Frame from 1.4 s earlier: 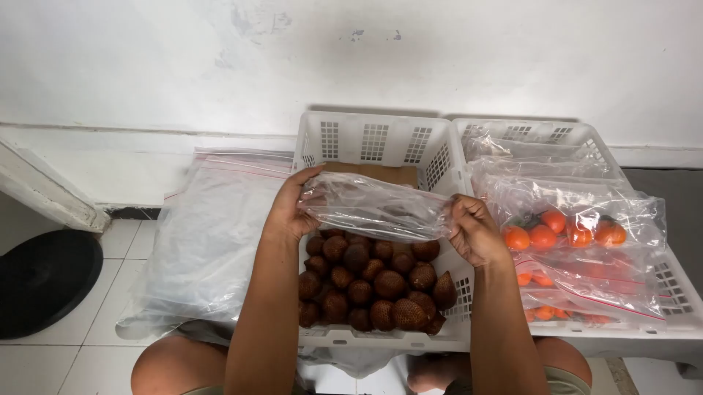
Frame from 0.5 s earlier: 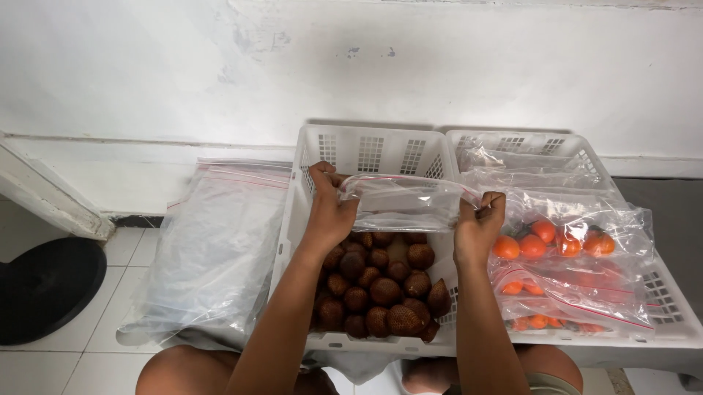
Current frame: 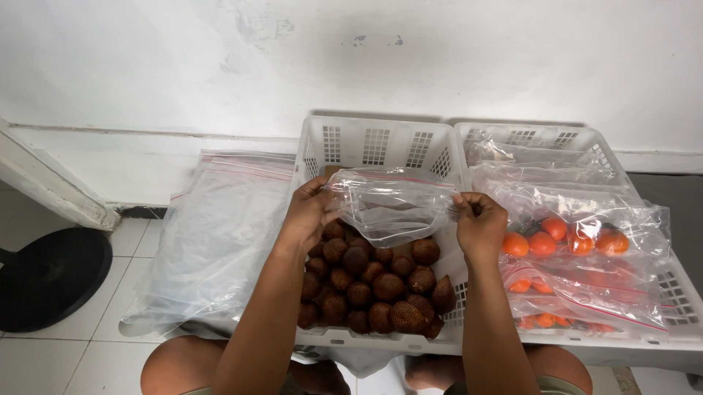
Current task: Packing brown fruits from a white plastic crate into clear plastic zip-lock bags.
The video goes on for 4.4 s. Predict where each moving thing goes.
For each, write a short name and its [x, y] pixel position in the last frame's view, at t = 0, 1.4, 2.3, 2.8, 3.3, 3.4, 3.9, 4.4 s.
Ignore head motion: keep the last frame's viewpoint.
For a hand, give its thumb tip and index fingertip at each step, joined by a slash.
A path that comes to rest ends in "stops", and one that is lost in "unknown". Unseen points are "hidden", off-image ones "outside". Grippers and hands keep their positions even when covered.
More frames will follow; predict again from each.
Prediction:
brown snake fruit: [406, 317] [406, 317] [406, 317] [406, 317] [406, 317] [406, 317] [406, 317] [385, 282]
left hand: [333, 190]/[341, 182] [330, 213]/[335, 214] [327, 237]/[336, 195] [352, 296]/[357, 241] [362, 289]/[346, 258] [352, 282]/[350, 233] [362, 258]/[362, 209] [370, 262]/[382, 225]
right hand: [461, 196]/[458, 199] [462, 221]/[468, 212] [423, 284]/[369, 223] [399, 304]/[383, 238] [405, 295]/[381, 228] [401, 283]/[369, 219] [389, 239]/[380, 215] [400, 330]/[410, 297]

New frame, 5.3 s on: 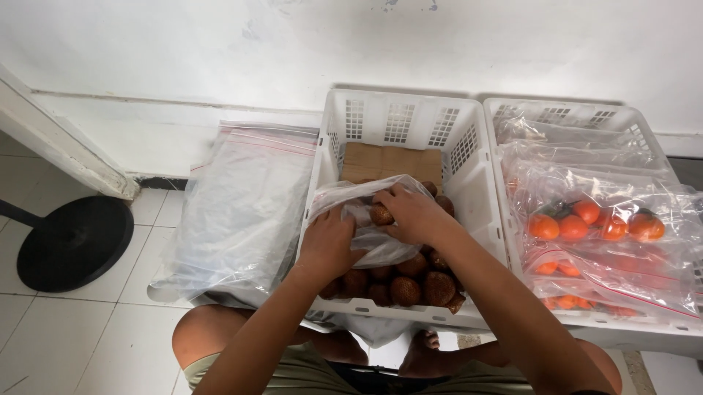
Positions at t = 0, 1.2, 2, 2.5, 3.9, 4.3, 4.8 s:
brown snake fruit: hidden hidden [413, 220] [394, 198] hidden hidden hidden
brown snake fruit: hidden hidden hidden hidden [414, 260] [411, 226] [381, 201]
left hand: [363, 252]/[349, 236] [396, 230]/[406, 220] [404, 244]/[395, 217] [369, 214]/[361, 191] [421, 286]/[420, 245] [416, 246]/[405, 208] [366, 240]/[364, 228]
right hand: [386, 230]/[376, 200] [399, 271]/[409, 244] [399, 238]/[398, 200] [392, 212]/[393, 182] [428, 242]/[410, 235] [400, 239]/[400, 215] [395, 199]/[395, 185]

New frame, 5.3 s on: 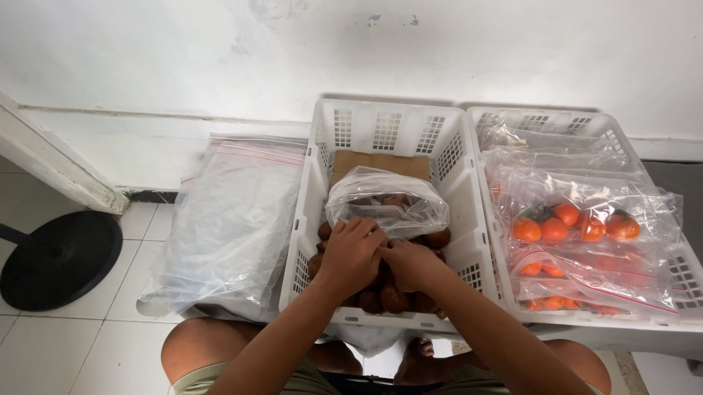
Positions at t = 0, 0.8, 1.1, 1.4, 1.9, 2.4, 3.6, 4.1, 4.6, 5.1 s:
brown snake fruit: hidden hidden hidden hidden [394, 241] [418, 207] [387, 189] [387, 189] [387, 189] [383, 193]
left hand: [379, 241]/[378, 247] [368, 265]/[364, 253] [390, 269]/[385, 252] [381, 274]/[380, 260] [410, 257]/[398, 217] [383, 226]/[387, 203] [348, 184]/[345, 165] [349, 190]/[329, 163] [355, 197]/[331, 166] [336, 174]/[330, 168]
right hand: [399, 272]/[385, 258] [396, 273]/[377, 231] [390, 267]/[382, 249] [397, 280]/[392, 249] [397, 213]/[385, 220] [397, 215]/[421, 189] [429, 193]/[459, 173] [440, 181]/[453, 174] [428, 192]/[453, 172] [444, 188]/[445, 160]

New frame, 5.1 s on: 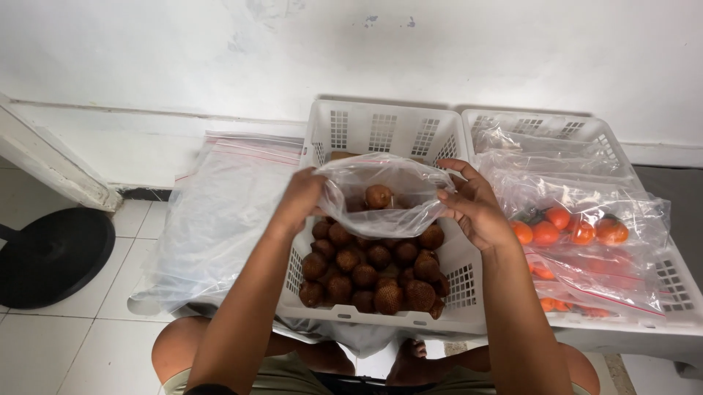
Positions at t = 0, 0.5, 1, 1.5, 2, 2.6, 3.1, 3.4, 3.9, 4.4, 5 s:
brown snake fruit: [378, 196] [368, 230] [378, 244] [375, 255] [379, 228] hidden hidden hidden hidden hidden hidden
left hand: [332, 177]/[326, 171] [325, 168]/[324, 151] [320, 181]/[314, 175] [313, 222]/[324, 215] [308, 233]/[312, 230] [275, 206]/[278, 223] [325, 213]/[316, 182] [281, 192]/[297, 209] [258, 286]/[301, 210] [321, 206]/[307, 202] [421, 227]/[416, 223]
right hand: [438, 193]/[439, 165] [469, 170]/[475, 156] [457, 189]/[454, 186] [467, 209]/[465, 205] [468, 221]/[472, 222] [502, 234]/[512, 219] [544, 206]/[490, 209] [476, 253]/[484, 231] [515, 189]/[518, 196] [492, 215]/[492, 207] [429, 236]/[446, 213]

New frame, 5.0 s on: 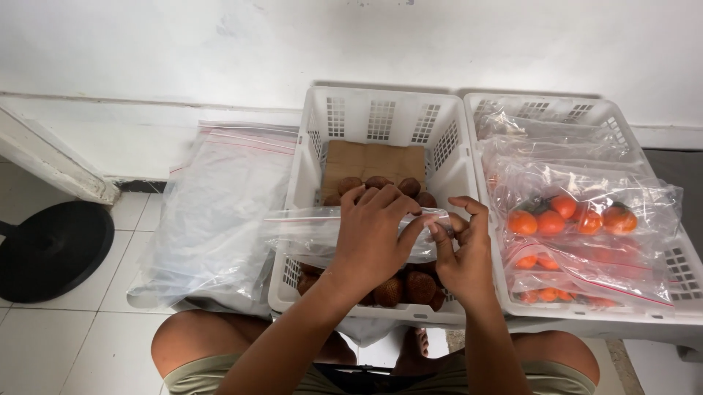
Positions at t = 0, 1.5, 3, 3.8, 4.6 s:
left hand: [423, 217]/[418, 213] [351, 185]/[328, 173] [369, 216]/[368, 219] [364, 209]/[364, 215] [357, 210]/[359, 211]
right hand: [431, 226]/[448, 202] [513, 208]/[504, 209] [375, 215]/[376, 223] [378, 208]/[381, 216] [381, 213]/[385, 221]

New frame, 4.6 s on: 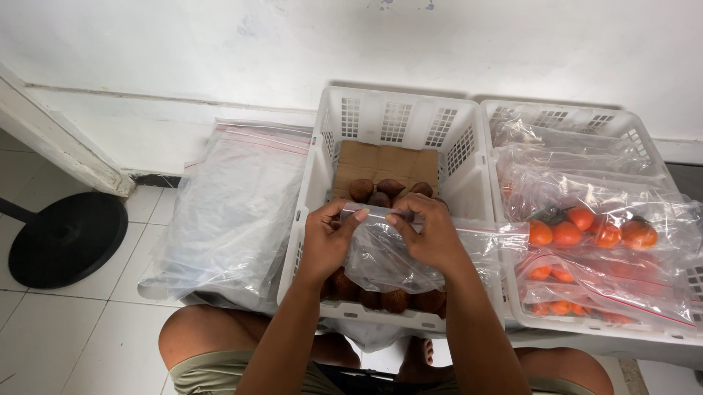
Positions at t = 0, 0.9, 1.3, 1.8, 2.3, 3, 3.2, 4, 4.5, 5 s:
left hand: [366, 210]/[368, 212] [363, 213]/[362, 213] [359, 207]/[354, 173] [408, 218]/[406, 223] [435, 227]/[430, 229] [426, 230]/[426, 233] [427, 227]/[430, 230] [407, 222]/[408, 224] [403, 225]/[404, 226] [390, 224]/[391, 225]
right hand: [390, 215]/[393, 223] [391, 216]/[397, 222] [426, 218]/[423, 219] [464, 231]/[464, 226] [464, 229]/[466, 232] [451, 233]/[450, 232] [451, 231]/[448, 230] [449, 232]/[451, 230] [445, 231]/[446, 230] [442, 232]/[442, 230]

